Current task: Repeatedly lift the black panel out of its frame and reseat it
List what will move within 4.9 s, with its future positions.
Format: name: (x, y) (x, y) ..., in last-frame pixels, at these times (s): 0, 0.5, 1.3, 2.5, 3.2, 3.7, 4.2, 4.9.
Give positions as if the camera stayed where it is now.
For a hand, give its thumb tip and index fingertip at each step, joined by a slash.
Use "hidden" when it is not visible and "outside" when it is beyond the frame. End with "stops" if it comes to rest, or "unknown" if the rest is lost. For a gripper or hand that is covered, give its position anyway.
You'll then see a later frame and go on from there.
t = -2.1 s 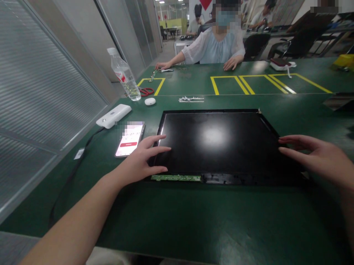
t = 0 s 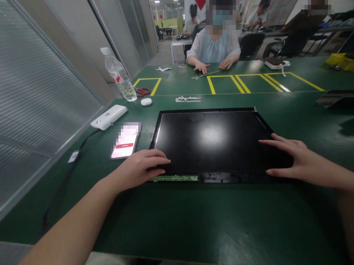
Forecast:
left hand: (163, 169)/(172, 164) (163, 169)/(172, 166) (158, 153)/(161, 148) (153, 151)/(153, 145) (152, 152)/(154, 144) (152, 151)/(156, 145) (151, 147)/(153, 136) (151, 145)/(148, 134)
right hand: (266, 170)/(261, 143) (266, 169)/(260, 143) (284, 144)/(280, 138) (285, 151)/(274, 143) (285, 153)/(274, 143) (285, 152)/(274, 142) stops

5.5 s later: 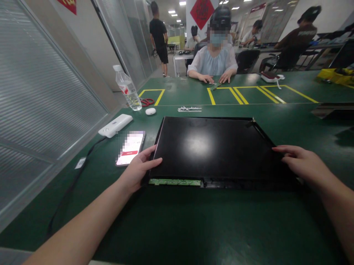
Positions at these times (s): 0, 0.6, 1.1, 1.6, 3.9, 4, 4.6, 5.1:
flat black panel: (215, 146) (214, 146) (214, 145) (217, 142) (318, 134) (317, 134) hidden hidden
left hand: (165, 160)/(164, 144) (163, 157)/(163, 142) (162, 157)/(163, 140) (162, 158)/(162, 136) (170, 182)/(180, 164) stops
right hand: (282, 158)/(273, 151) (283, 158)/(272, 152) (283, 157)/(272, 151) (279, 150)/(276, 144) (349, 152)/(352, 146) (340, 152)/(349, 146) unknown

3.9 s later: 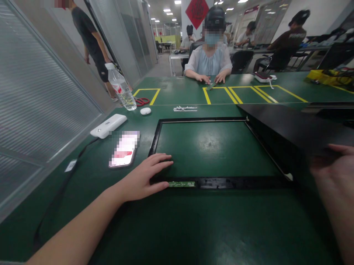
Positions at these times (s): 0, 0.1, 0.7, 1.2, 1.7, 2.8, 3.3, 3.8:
flat black panel: (307, 132) (307, 132) hidden hidden (304, 133) (293, 129) (266, 138) (233, 147)
left hand: (165, 183)/(175, 164) (165, 183)/(174, 164) (166, 183)/(175, 166) (166, 182)/(174, 166) (166, 183)/(175, 167) (154, 154)/(159, 142) (147, 147)/(156, 140) (147, 152)/(156, 144)
right hand: (334, 148)/(338, 143) (326, 149)/(335, 143) unknown

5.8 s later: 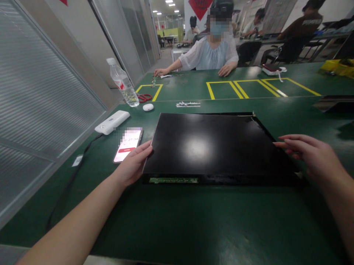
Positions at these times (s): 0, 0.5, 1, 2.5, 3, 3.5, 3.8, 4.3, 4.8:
right hand: (282, 142)/(280, 140) (277, 144)/(275, 143) (275, 146)/(275, 144) (274, 148)/(273, 146) (274, 147)/(273, 146) (280, 148)/(277, 145) (281, 151)/(274, 148) stops

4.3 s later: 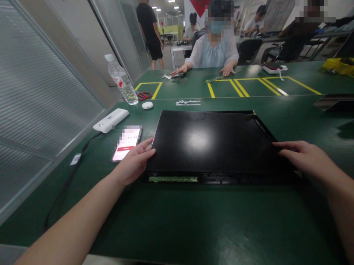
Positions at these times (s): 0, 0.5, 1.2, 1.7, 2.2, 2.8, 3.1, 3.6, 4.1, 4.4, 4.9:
left hand: (159, 152)/(160, 137) (158, 151)/(159, 136) (160, 148)/(160, 138) (161, 153)/(161, 142) (161, 152)/(160, 142) (160, 153)/(159, 142) (160, 153)/(160, 142) (160, 153)/(160, 142) (160, 152)/(159, 142) (159, 153)/(160, 142) (160, 160)/(160, 146)
right hand: (280, 150)/(272, 147) (280, 151)/(273, 147) (279, 150)/(274, 146) (278, 150)/(275, 145) (277, 150)/(274, 144) (271, 164)/(271, 144) (271, 170)/(271, 144) (271, 170)/(271, 144) (271, 170)/(271, 144) (270, 168)/(271, 144) (268, 155)/(271, 143)

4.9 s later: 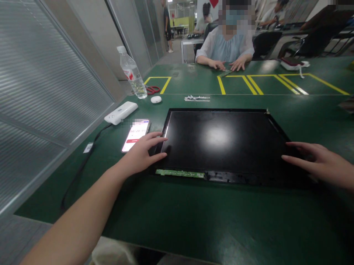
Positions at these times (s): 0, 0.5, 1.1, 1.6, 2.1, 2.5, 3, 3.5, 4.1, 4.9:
left hand: (167, 153)/(168, 140) (166, 166)/(173, 149) (166, 164)/(173, 158) (165, 162)/(175, 154) (165, 162)/(175, 154) (165, 164)/(173, 151) (164, 164)/(173, 151) (169, 160)/(173, 143) (162, 146)/(166, 142) (163, 140)/(156, 130)
right hand: (282, 157)/(284, 145) (280, 154)/(278, 144) (280, 155)/(278, 145) (278, 155)/(272, 142) (276, 157)/(268, 144) (275, 152)/(274, 137) (286, 145)/(275, 135) (291, 149)/(277, 140) (284, 147)/(272, 140) (284, 148)/(271, 140)

